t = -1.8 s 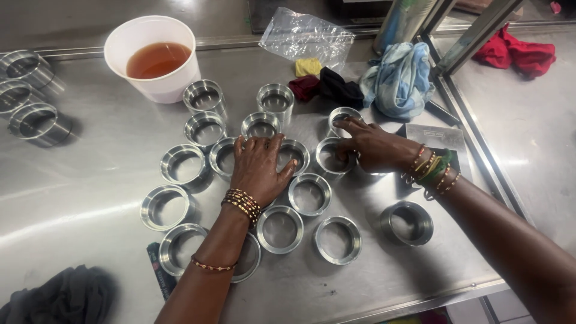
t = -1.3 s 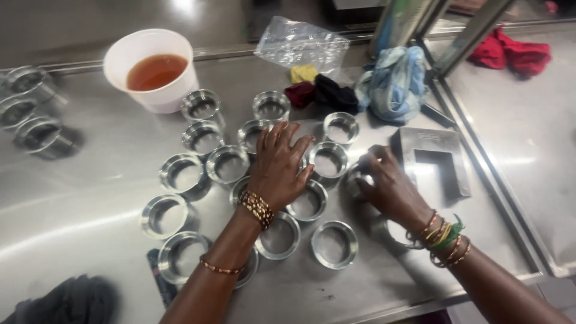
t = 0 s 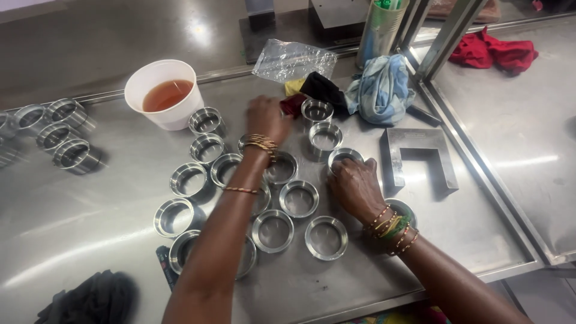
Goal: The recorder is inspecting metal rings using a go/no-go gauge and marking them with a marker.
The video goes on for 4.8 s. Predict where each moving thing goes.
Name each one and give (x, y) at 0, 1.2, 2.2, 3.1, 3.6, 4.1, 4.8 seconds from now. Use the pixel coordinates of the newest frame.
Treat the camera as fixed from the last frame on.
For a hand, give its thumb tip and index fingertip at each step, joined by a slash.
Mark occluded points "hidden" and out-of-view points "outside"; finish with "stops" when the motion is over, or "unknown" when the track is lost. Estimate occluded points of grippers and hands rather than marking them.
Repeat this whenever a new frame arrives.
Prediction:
steel ring: (208, 149) (208, 149) (208, 149) (208, 149) (208, 149) (208, 149) (189, 149)
steel ring: (229, 171) (229, 171) (229, 171) (229, 171) (229, 171) (229, 171) (214, 172)
steel ring: (252, 145) (254, 142) (296, 138) (282, 140) stops
steel ring: (280, 167) (280, 167) (311, 168) (297, 168) stops
steel ring: (299, 199) (299, 199) (299, 199) (312, 201) stops
steel ring: (273, 231) (273, 231) (273, 231) (267, 228) (263, 234) (328, 244) (321, 247)
steel ring: (326, 238) (326, 238) (326, 238) (326, 238) (334, 251) (378, 238) hidden
steel ring: (396, 218) (396, 218) (387, 215) (350, 199) stops
left hand: (292, 121)/(280, 107) (264, 150)/(261, 149) (312, 154)/(301, 142) (296, 218)/(287, 194) (276, 260)/(266, 253) (336, 273)/(326, 264) (228, 151)/(189, 126)
right hand: (331, 178)/(335, 173) (296, 194)/(286, 172) (371, 212)/(374, 193) (349, 261)/(344, 227) (345, 284)/(341, 273) (375, 266)/(373, 258) (309, 242)/(306, 223)

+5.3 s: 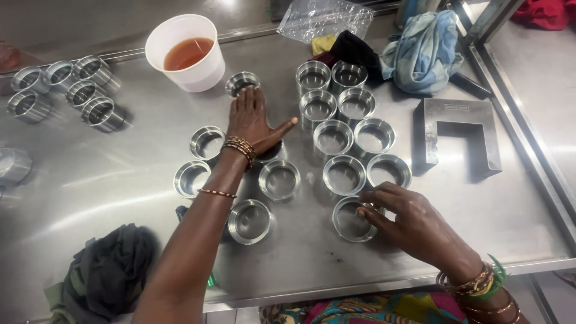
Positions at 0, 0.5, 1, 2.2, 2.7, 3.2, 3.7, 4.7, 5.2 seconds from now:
steel ring: (243, 86) (276, 82) (283, 81) stops
steel ring: (252, 115) (282, 111) stops
steel ring: (208, 143) (208, 143) (208, 143) (232, 104) (251, 93) stops
steel ring: (193, 179) (193, 179) (193, 179) (193, 179) (199, 172) (241, 133) (250, 119) (252, 125) (252, 125)
steel ring: (214, 214) (214, 214) (214, 214) (214, 214) (214, 214) (214, 214) (214, 214) (228, 184) (258, 154)
steel ring: (265, 144) (289, 145) (299, 146) stops
steel ring: (249, 221) (249, 221) (249, 221) (249, 221) (249, 221) (249, 221) (249, 221) (249, 221) (258, 209)
steel ring: (279, 179) (279, 179) (284, 181) (310, 188) stops
left hand: (295, 122)/(255, 84) (329, 136)/(300, 80) (313, 188)/(265, 143) (242, 119)/(223, 102) (217, 159)/(180, 139) (259, 138)/(220, 128) (267, 123)/(228, 97) (222, 177)/(216, 173) (251, 147)/(243, 145)
right hand: (363, 213)/(358, 198) (372, 215)/(366, 198) (380, 212)/(375, 200) (372, 219)/(366, 204) (382, 214)/(378, 199) (371, 220)/(367, 206) (373, 218)/(369, 203) (321, 241)/(310, 215) (271, 239)/(267, 230)

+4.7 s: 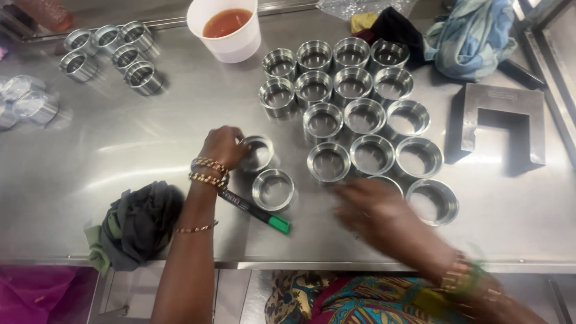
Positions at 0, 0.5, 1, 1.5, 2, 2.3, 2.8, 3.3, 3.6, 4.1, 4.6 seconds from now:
green-capped marker: (252, 210) (252, 210) (252, 210) (252, 210) (252, 210) (252, 210) (226, 221) (217, 214) stops
steel ring: (255, 153) (286, 127) (294, 135) stops
steel ring: (273, 189) (280, 181) (296, 176) stops
steel ring: hidden hidden outside outside (515, 178) (509, 147) (516, 183) (350, 206) (350, 213) stops
steel ring: hidden hidden outside outside outside outside outside outside outside outside (534, 163)
left hand: (249, 147)/(243, 144) (279, 122)/(271, 119) (270, 135)/(258, 129) (259, 159)/(248, 148) (317, 152)/(302, 135) (281, 185)/(243, 161) (245, 208)/(209, 177) (320, 176)/(292, 151) (341, 194)/(312, 166) (334, 192)/(303, 166) (329, 192)/(298, 164)
right hand: (338, 215)/(329, 190) (289, 209)/(286, 200) (317, 200)/(304, 178) outside (499, 208)/(502, 203) (488, 172)/(489, 173) (504, 203)/(501, 196) (361, 242)/(353, 232) outside outside (508, 190)/(508, 186)

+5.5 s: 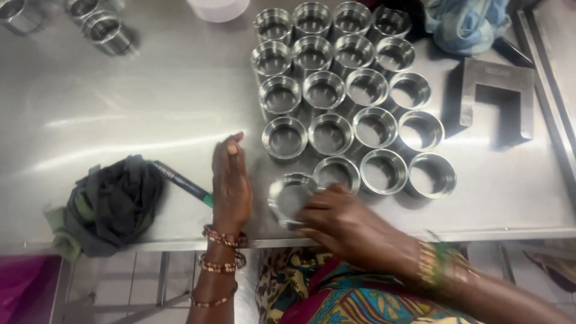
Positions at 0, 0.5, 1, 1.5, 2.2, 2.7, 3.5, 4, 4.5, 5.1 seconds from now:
steel ring: (293, 198) (277, 193) stops
steel ring: outside outside outside (492, 150) (501, 130) (517, 169) (238, 45) hidden hidden (238, 42)
steel ring: outside outside outside outside outside outside (498, 155) (507, 133) (486, 131) (316, 88)
steel ring: outside outside outside outside outside outside outside outside outside (512, 177)
left hand: (236, 161)/(233, 135) (275, 161)/(260, 147) (275, 169)/(252, 148) (291, 158)/(263, 135) (495, 170)/(500, 142) (516, 190)/(510, 190) (244, 75)/(244, 56) (398, 99)/(404, 80) (503, 167)/(490, 156) (341, 107)/(334, 109)
right hand: (313, 233)/(306, 221) (569, 101)/outside outside (476, 179)/(473, 175) outside outside (479, 183)/(477, 177) (492, 155)/(485, 152) outside (504, 207)/(505, 198)

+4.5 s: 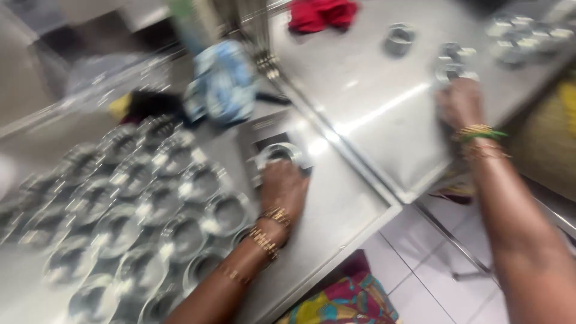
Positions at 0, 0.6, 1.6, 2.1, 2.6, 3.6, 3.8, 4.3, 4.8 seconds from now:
steel ring: (279, 158) (42, 253) (6, 248) stops
steel ring: (455, 76) (312, 186) (281, 162) (282, 157) (143, 230) (40, 273) stops
steel ring: (453, 54) (453, 54) (453, 54) (465, 58) (341, 151) (286, 147) (290, 142) (293, 145) (104, 278)
steel ring: (400, 38) (400, 38) (400, 38) (400, 38) (400, 38) (400, 38) (400, 38) (417, 42) (373, 89)
left hand: (307, 179)/(296, 174) (94, 248)/(97, 249) (160, 203)/(142, 186) (303, 177)/(296, 171) (154, 240)/(161, 231) (268, 180)/(251, 161) (315, 175)/(298, 147) (309, 165)/(309, 165) (177, 265)/(175, 264)
right hand: (439, 95)/(450, 93) (322, 212)/(321, 203) (298, 175)/(292, 165) (448, 74)/(463, 62) (366, 173)/(365, 176) (304, 158)/(299, 149) (370, 69)/(381, 53) (400, 60)/(411, 47) (383, 184)/(374, 179)

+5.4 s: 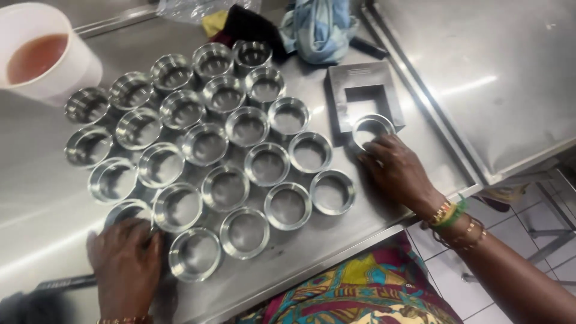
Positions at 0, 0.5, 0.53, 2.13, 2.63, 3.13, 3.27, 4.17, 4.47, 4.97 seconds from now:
black marker: (368, 48) (368, 48) (368, 48) (368, 48) (368, 48) (368, 48) (368, 48) (301, 106) (259, 143) (159, 134)
steel ring: (373, 131) (369, 112) (369, 112) hidden (256, 217) (153, 274) stops
left hand: (160, 238)/(148, 227) (107, 248)/(61, 243) (99, 250)/(55, 247) unknown
right hand: (364, 158)/(366, 154) (355, 137)/(359, 136) (355, 137)/(359, 135) unknown

